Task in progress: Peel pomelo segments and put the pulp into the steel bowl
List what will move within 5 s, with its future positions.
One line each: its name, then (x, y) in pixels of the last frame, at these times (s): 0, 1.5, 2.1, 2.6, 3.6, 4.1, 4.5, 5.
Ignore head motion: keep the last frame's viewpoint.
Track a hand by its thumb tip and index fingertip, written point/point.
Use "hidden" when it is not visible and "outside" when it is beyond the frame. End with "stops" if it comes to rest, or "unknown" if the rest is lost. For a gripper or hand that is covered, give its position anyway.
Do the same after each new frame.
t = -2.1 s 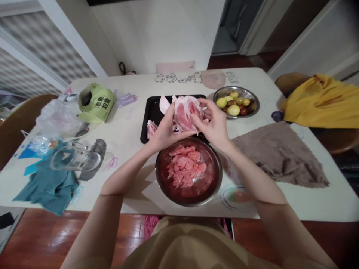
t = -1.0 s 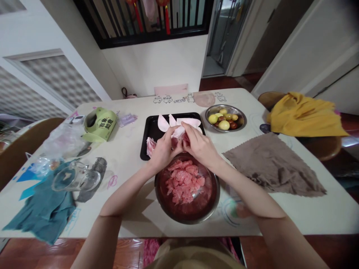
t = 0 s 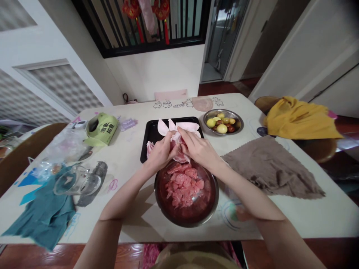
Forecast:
pink pomelo chunk with white pith: (176, 140) (172, 139) (170, 138) (174, 139) (179, 149) (179, 142) (167, 142) (157, 141)
pink pomelo segment: hidden hidden hidden hidden (190, 152) (221, 149) (211, 144) (183, 136)
left hand: (178, 143)/(178, 134) (177, 139)/(173, 133) (174, 136)/(172, 132) (178, 139)/(176, 136) (188, 155)/(199, 143) (181, 143)/(188, 134) (168, 138)/(172, 136) (186, 147)/(184, 131)
right hand: (182, 143)/(176, 129) (181, 139)/(177, 134) (180, 137)/(178, 136) (182, 135)/(181, 132) (185, 159)/(184, 154) (213, 155)/(206, 145) (215, 143)/(204, 139) (191, 130)/(186, 134)

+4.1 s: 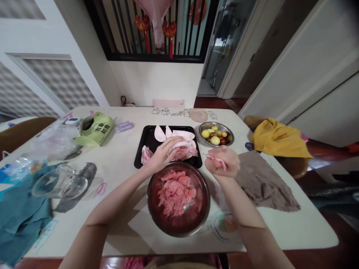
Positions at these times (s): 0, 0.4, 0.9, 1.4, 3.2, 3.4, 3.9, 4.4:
pink pomelo chunk with white pith: (177, 149) (164, 147) (156, 145) hidden hidden hidden hidden hidden
pink pomelo segment: (215, 158) (208, 153) (181, 143) (175, 137) (178, 144) (176, 146) (176, 145) (178, 148)
left hand: (179, 150)/(185, 142) (165, 144)/(169, 142) (184, 153)/(182, 138) (174, 141)/(171, 137) (177, 148)/(176, 140) (176, 148)/(178, 145) (171, 143)/(172, 146) (172, 147)/(175, 146)
right hand: (209, 163)/(202, 154) (212, 152)/(202, 148) (190, 138)/(184, 141) (189, 137)/(186, 131) (184, 144)/(180, 142) (181, 146)/(177, 144) (187, 144)/(181, 147) (176, 147)/(175, 143)

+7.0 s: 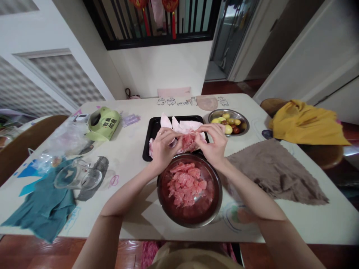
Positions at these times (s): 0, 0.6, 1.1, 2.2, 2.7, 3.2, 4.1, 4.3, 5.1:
left hand: (181, 137)/(185, 136) (177, 134)/(179, 134) (178, 132)/(178, 132) (179, 134)/(180, 133) (180, 133)/(178, 133) (184, 137)/(182, 133) (182, 139)/(184, 135) (183, 141)/(186, 133) (185, 141)/(187, 138)
right hand: (197, 132)/(197, 134) (196, 131)/(191, 131) (191, 132)/(186, 129) (182, 144)/(182, 139) (187, 137)/(186, 136) (190, 133)/(190, 134) (187, 140)/(183, 133) (189, 141)/(184, 140) (188, 139)/(187, 134)

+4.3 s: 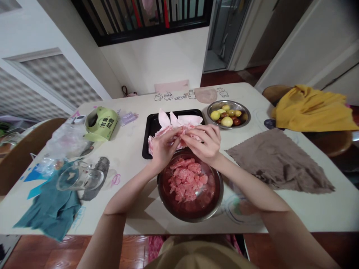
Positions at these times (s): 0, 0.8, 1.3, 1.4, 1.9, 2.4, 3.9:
pink pomelo segment: (182, 135) (183, 138) (182, 139) (182, 137) (181, 136) (182, 139) (188, 143)
left hand: (181, 137)/(184, 129) (182, 137)/(185, 134) (180, 135)/(184, 133) (179, 134)/(183, 132) (180, 133)/(182, 130) (179, 135)/(180, 134) (179, 137)/(184, 137)
right hand: (186, 137)/(181, 136) (185, 135)/(184, 130) (183, 137)/(182, 133) (189, 131)/(186, 130) (184, 132)/(181, 129) (186, 134)/(184, 136) (190, 135)/(188, 140)

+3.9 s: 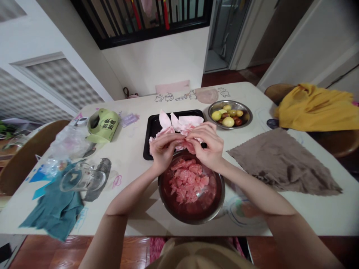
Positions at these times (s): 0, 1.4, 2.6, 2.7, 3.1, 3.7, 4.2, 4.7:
pink pomelo segment: (188, 144) (189, 162) (192, 163) (192, 163) (191, 161) (192, 162) (189, 154) (190, 155)
left hand: (179, 138)/(184, 138) (188, 161)/(191, 154) (183, 165)/(190, 163) (182, 164)/(190, 162) (180, 158)/(184, 157) (191, 165)/(190, 158) (182, 159)/(185, 156) (183, 163)/(190, 161)
right hand: (190, 137)/(188, 141) (195, 157)/(189, 160) (196, 164)/(194, 166) (197, 165)/(195, 165) (201, 157)/(201, 161) (201, 156)/(199, 159) (206, 150)/(206, 152) (200, 159)/(193, 158)

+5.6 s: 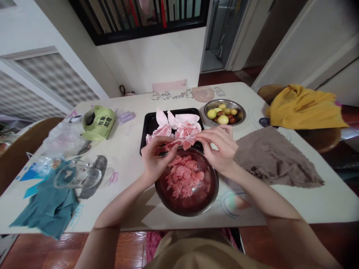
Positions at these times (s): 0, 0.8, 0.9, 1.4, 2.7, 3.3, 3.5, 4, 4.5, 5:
pink pomelo segment: (177, 144) (176, 150) (177, 152) (180, 148) (172, 142) (173, 148) (173, 150) (174, 148) (174, 153) (179, 150)
left hand: (179, 147)/(174, 140) (180, 152)/(183, 143) (181, 153)/(186, 144) (175, 148)/(182, 143) (178, 143)/(169, 134) (179, 148)/(178, 143) (178, 149)/(178, 145) (180, 149)/(179, 144) (179, 152)/(177, 147) (183, 150)/(181, 149)
right hand: (201, 136)/(195, 139) (192, 156)/(185, 155) (192, 157)/(185, 156) (195, 155)/(187, 153) (186, 133)/(183, 130) (182, 146)/(181, 147) (181, 149)/(179, 150) (184, 144)/(182, 144) (181, 149)/(179, 151) (187, 143)/(187, 146)

